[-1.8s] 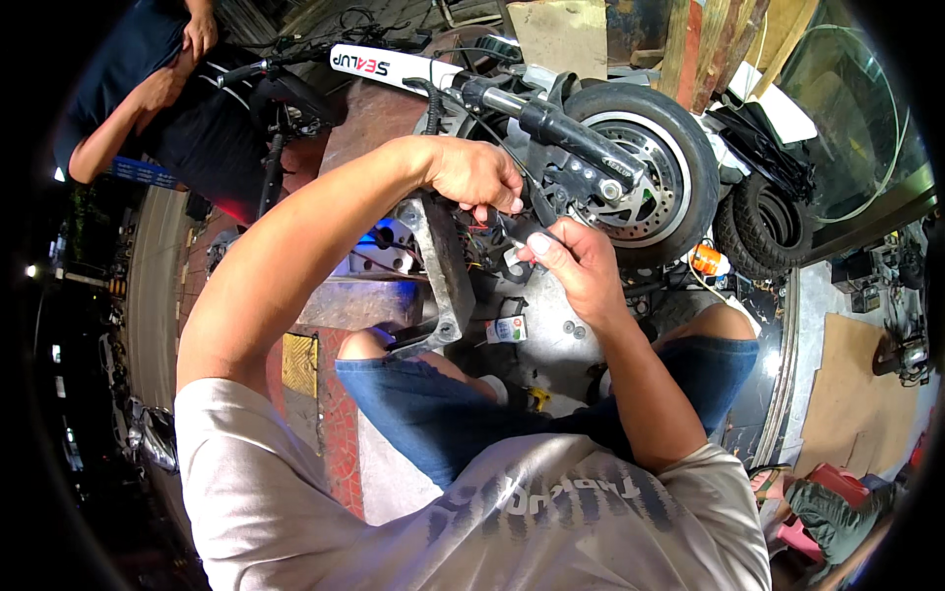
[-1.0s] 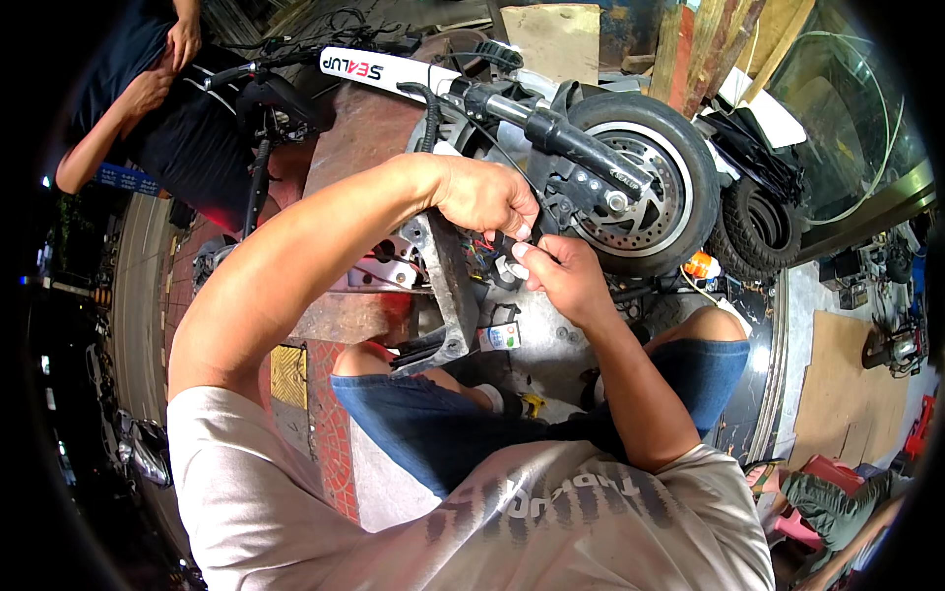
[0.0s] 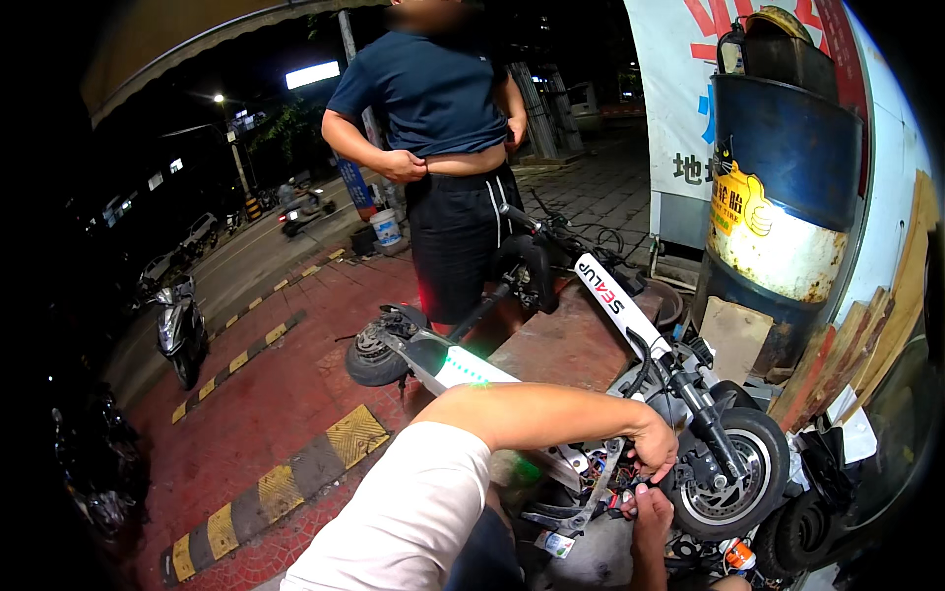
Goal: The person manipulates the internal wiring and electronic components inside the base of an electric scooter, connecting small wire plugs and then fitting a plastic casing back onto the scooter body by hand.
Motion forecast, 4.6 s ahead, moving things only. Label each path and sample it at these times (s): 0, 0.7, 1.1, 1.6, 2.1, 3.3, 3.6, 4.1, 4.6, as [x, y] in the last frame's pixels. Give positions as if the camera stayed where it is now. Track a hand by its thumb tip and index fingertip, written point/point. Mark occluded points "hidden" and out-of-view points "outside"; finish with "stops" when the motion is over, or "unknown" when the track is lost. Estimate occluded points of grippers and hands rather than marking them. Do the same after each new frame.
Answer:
black plug connector with coloured wires: [641, 482] [633, 481] [634, 475] [628, 477] [627, 484] [620, 493] [623, 492] [628, 493] [631, 495]
left hand: [639, 481]/[649, 484] [636, 482]/[645, 489] [640, 472]/[649, 475] [635, 477]/[642, 475] [632, 478]/[639, 474] [630, 463]/[635, 465] [624, 467]/[638, 473] [625, 476]/[629, 466] [620, 481]/[638, 471]
right hand: [643, 487]/[631, 503] [627, 487]/[617, 499] [620, 478]/[612, 490] [618, 483]/[643, 474] [620, 489]/[635, 478] [612, 497]/[629, 490] stops

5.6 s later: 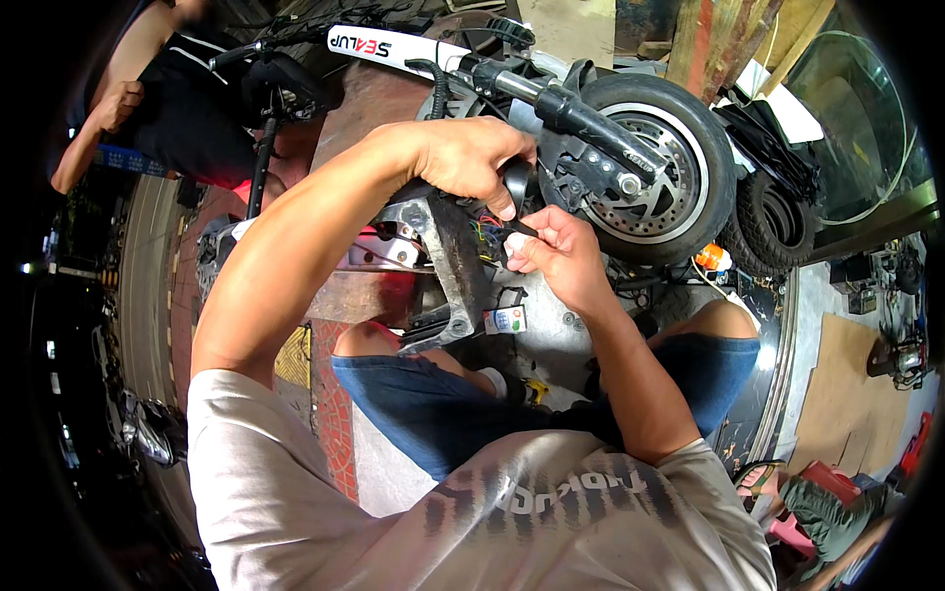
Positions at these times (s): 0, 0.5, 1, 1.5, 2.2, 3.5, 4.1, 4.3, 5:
roll of black electrical tape: [518, 185] [506, 201] [500, 232] [495, 256] hidden [528, 253] stops
left hand: [501, 213]/[525, 169] [486, 229]/[524, 167] [506, 265]/[528, 247] [501, 225]/[502, 208] [513, 229]/[497, 223] [502, 248]/[513, 218] [503, 245]/[506, 230] [502, 248]/[500, 223] [500, 253]/[507, 229]
right hand: [513, 238]/[516, 231] [520, 216]/[511, 228] [520, 209]/[518, 227] [528, 201]/[515, 211] [495, 255]/[511, 245] [520, 260]/[536, 228] [521, 256]/[539, 237] [520, 257]/[537, 238] [506, 258]/[520, 239]

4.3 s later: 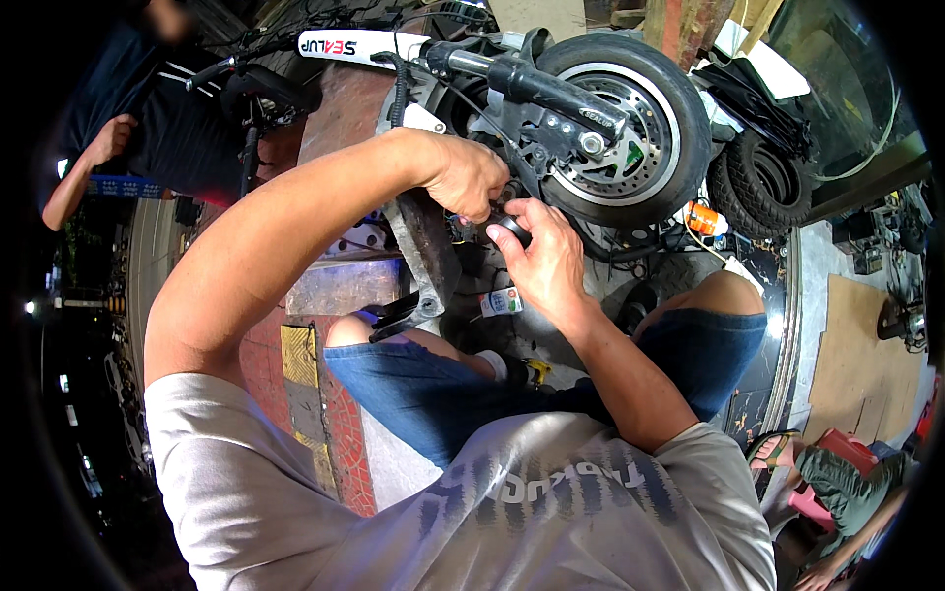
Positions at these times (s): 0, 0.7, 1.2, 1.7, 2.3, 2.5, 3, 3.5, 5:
roll of black electrical tape: [511, 229] [507, 228] [506, 240] [513, 245] [520, 244] [520, 247] [500, 202] [493, 193] [489, 181]
black plug connector with coloured wires: hidden hidden [470, 225] [478, 225] [484, 224] [483, 228] [488, 228] stops
left hand: [478, 225]/[477, 201] [476, 229]/[482, 206] [549, 326]/[535, 333] [482, 232]/[495, 230] [474, 231]/[490, 223] [477, 231]/[492, 223] [491, 229]/[498, 212] [475, 226]/[499, 201] [473, 211]/[499, 205]
right hand: [497, 232]/[514, 212] [484, 234]/[498, 215] [490, 240]/[498, 217] [503, 246]/[505, 221] [509, 269]/[520, 242] [512, 272]/[518, 240] [521, 237]/[506, 198] [518, 223]/[491, 187] [473, 168]/[481, 151]

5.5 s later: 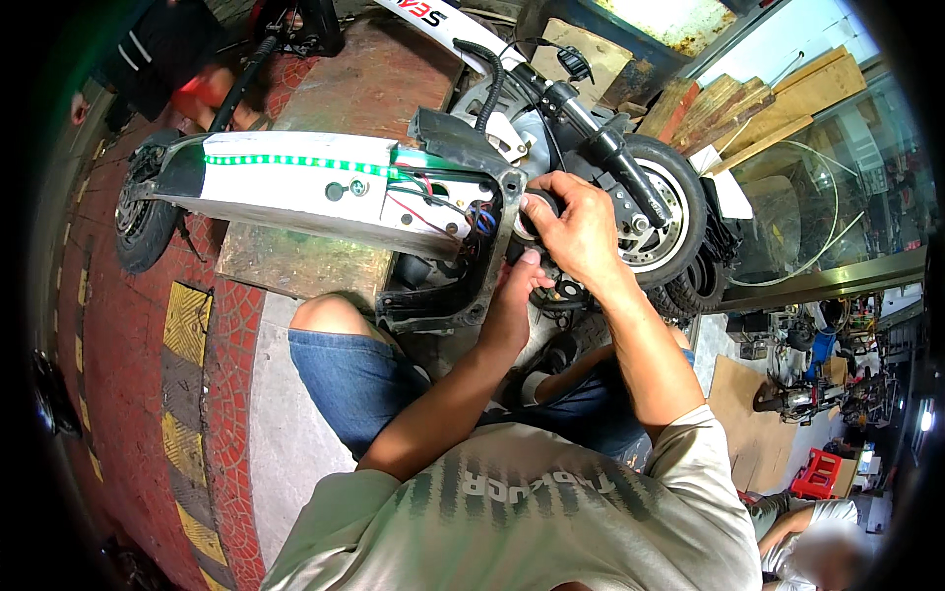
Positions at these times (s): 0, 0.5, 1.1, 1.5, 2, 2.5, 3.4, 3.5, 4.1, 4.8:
roll of black electrical tape: [534, 216] [532, 216] [518, 224] [574, 418] [649, 384] hidden hidden hidden hidden hidden
black plug connector with coloured wires: [517, 251] [515, 244] [498, 239] [486, 236] [472, 233] [512, 239] [522, 240] [520, 239] [519, 239] [512, 242]
left hand: [524, 245]/[536, 241] [523, 242]/[531, 242] [515, 247]/[520, 228] [500, 244]/[506, 244] [475, 222]/[484, 235] [496, 231]/[518, 221] [503, 228]/[531, 228] [501, 227]/[530, 228] [495, 228]/[525, 225] [487, 232]/[523, 230]
right hand: [530, 200]/[539, 187] [533, 213]/[546, 187] [536, 255]/[547, 234] [595, 436]/[612, 400] [645, 375]/[642, 391] [653, 380]/[656, 387] [525, 260]/[537, 231] [523, 260]/[536, 231] [521, 256]/[530, 224] [517, 251]/[520, 228]

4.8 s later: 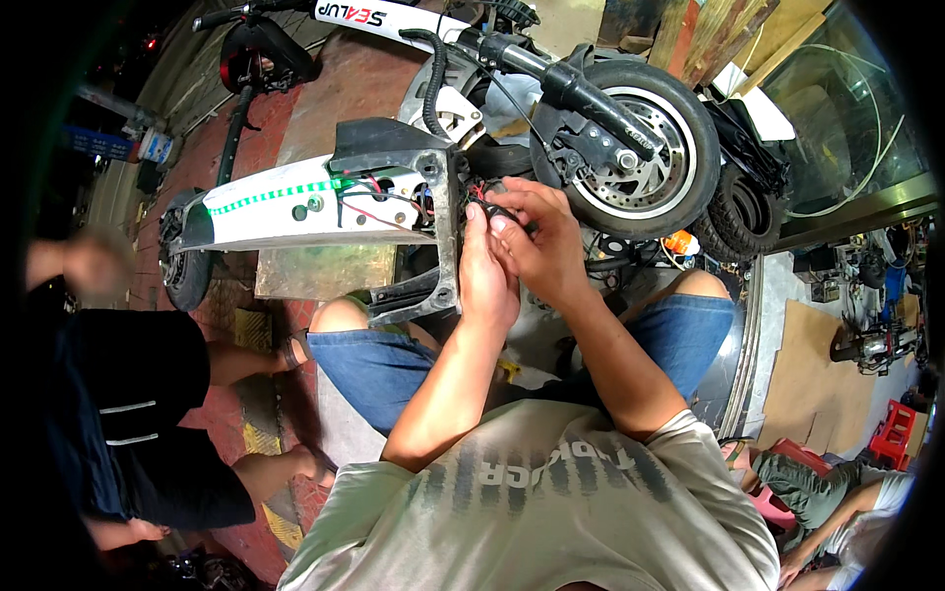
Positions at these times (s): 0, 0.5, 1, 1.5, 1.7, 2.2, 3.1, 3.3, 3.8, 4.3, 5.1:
black plug connector with coloured wires: [498, 213] [498, 216] [486, 206] [496, 197] hidden hidden [475, 210] [473, 204] [458, 213] [477, 202] [476, 202]
left hand: [469, 208]/[509, 197] [512, 324]/[508, 303] [328, 334]/[335, 368] [165, 243]/[349, 158] [215, 219]/[411, 156] [339, 233]/[505, 214] [340, 172]/[352, 123] [333, 136]/[343, 117] [351, 144]/[358, 132] [342, 155]/[350, 126] [347, 165]/[348, 130]
right hand: [504, 220]/[503, 196] [500, 196]/[480, 194] [498, 188]/[480, 188] [502, 222]/[516, 179] [498, 245]/[502, 195] [461, 263]/[481, 259] [473, 218]/[471, 193] [473, 216]/[473, 194] [468, 220]/[458, 204] [476, 201]/[479, 183] [463, 239]/[460, 205]

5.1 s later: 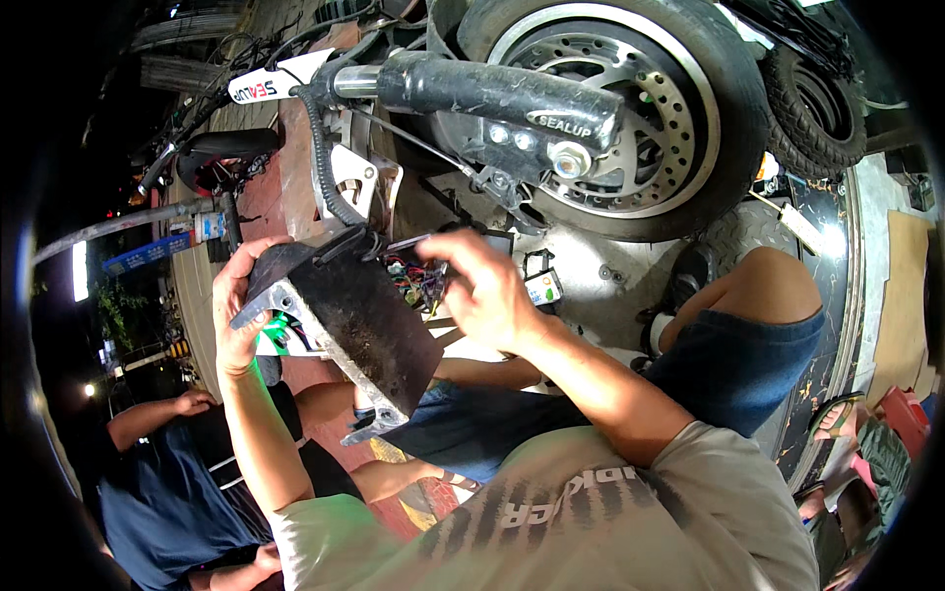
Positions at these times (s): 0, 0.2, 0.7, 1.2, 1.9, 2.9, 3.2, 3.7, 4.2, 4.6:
black plug connector with coloured wires: [449, 240] [448, 240] [435, 253] [444, 239] [436, 253] [452, 243] [445, 265] [443, 250] [431, 265] [420, 266]
left hand: [271, 313]/[282, 240] [271, 313]/[282, 238] [274, 314]/[282, 239] [277, 315]/[282, 238] [277, 317]/[280, 238] [280, 313]/[277, 242] [278, 300]/[278, 242] [275, 297]/[275, 238] [273, 296]/[277, 235] [268, 294]/[278, 241]
right hand: [454, 283]/[430, 254] [459, 256]/[449, 223] [433, 257]/[428, 250] [427, 255]/[425, 226] [435, 263]/[426, 251] [451, 242]/[442, 212] [454, 281]/[443, 258] [439, 247]/[441, 248] [427, 276]/[416, 258] [414, 270]/[416, 256]

